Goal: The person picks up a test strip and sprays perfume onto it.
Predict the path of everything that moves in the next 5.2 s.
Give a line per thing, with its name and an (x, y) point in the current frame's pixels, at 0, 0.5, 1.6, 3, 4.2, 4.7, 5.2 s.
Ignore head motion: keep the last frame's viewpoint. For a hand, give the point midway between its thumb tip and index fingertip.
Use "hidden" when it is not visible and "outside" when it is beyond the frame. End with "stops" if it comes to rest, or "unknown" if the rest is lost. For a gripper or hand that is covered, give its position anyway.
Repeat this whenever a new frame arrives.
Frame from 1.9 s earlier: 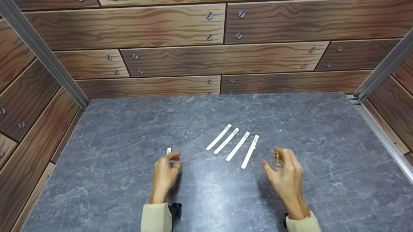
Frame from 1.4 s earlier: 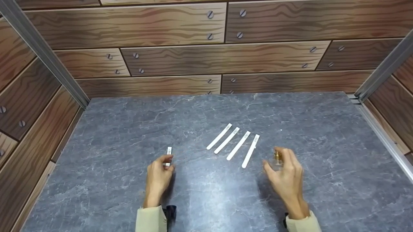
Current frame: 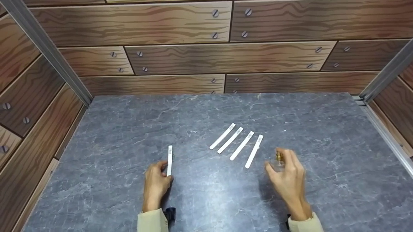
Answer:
white paper test strip: (170, 161) (169, 162) (177, 161) (206, 159) (227, 163) (233, 167) (233, 168)
small glass perfume bottle with gold sprayer: (280, 162) (279, 162) (278, 163) (277, 162) (273, 162) stops
left hand: (176, 171) (176, 172) (177, 175) (209, 171) (230, 175) (235, 179) (235, 179)
right hand: (275, 158) (274, 158) (273, 158) (271, 158) (269, 159) stops

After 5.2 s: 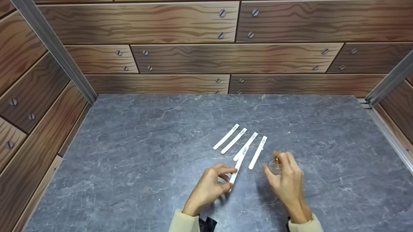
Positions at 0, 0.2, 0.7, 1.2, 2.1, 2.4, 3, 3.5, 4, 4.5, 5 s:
white paper test strip: (238, 168) (238, 168) (237, 168) (237, 168) (237, 168) (238, 168) (237, 168) (232, 163) (227, 160) (220, 155) (217, 148)
small glass perfume bottle with gold sprayer: (277, 165) (277, 165) (279, 164) (279, 164) (279, 165) (278, 165) (282, 165) (289, 163) (293, 166) (294, 167) (295, 168)
left hand: (239, 180) (238, 180) (238, 180) (238, 179) (238, 179) (238, 180) (238, 180) (234, 176) (232, 174) (227, 168) (222, 162)
right hand: (272, 161) (273, 162) (274, 161) (274, 160) (274, 161) (273, 162) (276, 162) (283, 158) (286, 161) (288, 162) (289, 163)

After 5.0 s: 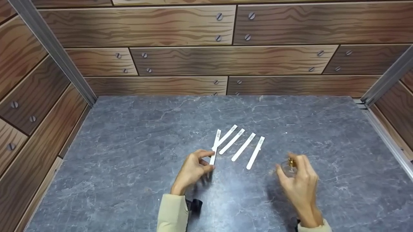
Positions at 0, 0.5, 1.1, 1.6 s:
white paper test strip: (215, 148) (210, 140) (212, 137) (213, 137)
left hand: (220, 163) (215, 156) (212, 152) (210, 148)

